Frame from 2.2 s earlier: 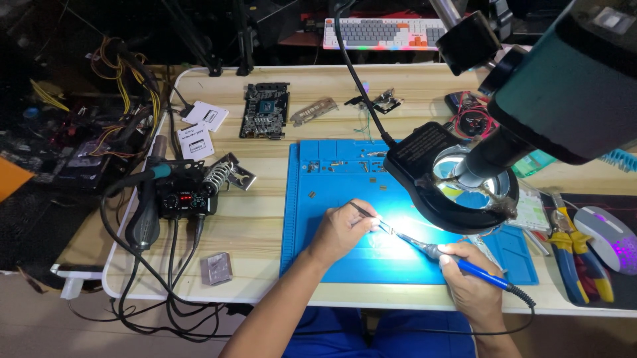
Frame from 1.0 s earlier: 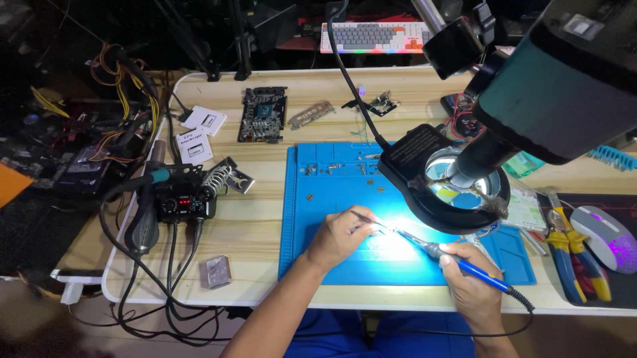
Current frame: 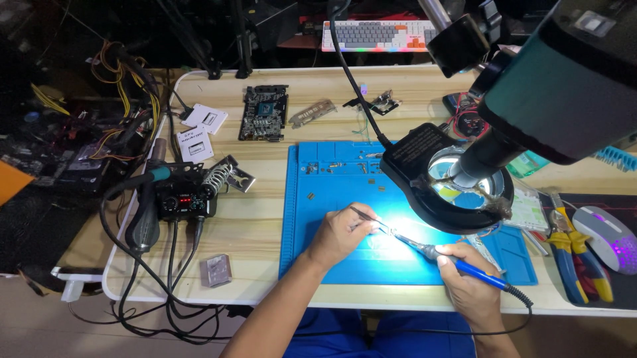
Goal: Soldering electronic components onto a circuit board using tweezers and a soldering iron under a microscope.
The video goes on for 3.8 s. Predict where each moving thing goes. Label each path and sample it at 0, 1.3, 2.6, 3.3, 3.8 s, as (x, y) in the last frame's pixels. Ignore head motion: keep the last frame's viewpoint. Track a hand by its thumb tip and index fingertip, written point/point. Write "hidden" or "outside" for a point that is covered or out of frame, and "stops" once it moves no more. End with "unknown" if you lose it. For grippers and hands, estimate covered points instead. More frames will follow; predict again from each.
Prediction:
blue-handled soldering iron: (456, 264) (461, 262) (455, 253) (483, 252) (474, 265)
left hand: (372, 225)/(374, 220) (372, 226)/(373, 221) (370, 215)/(373, 207) stops
right hand: (441, 260)/(440, 252) (446, 259)/(447, 250) (441, 238)/(433, 233) (458, 238)/(464, 230) (457, 251)/(464, 241)

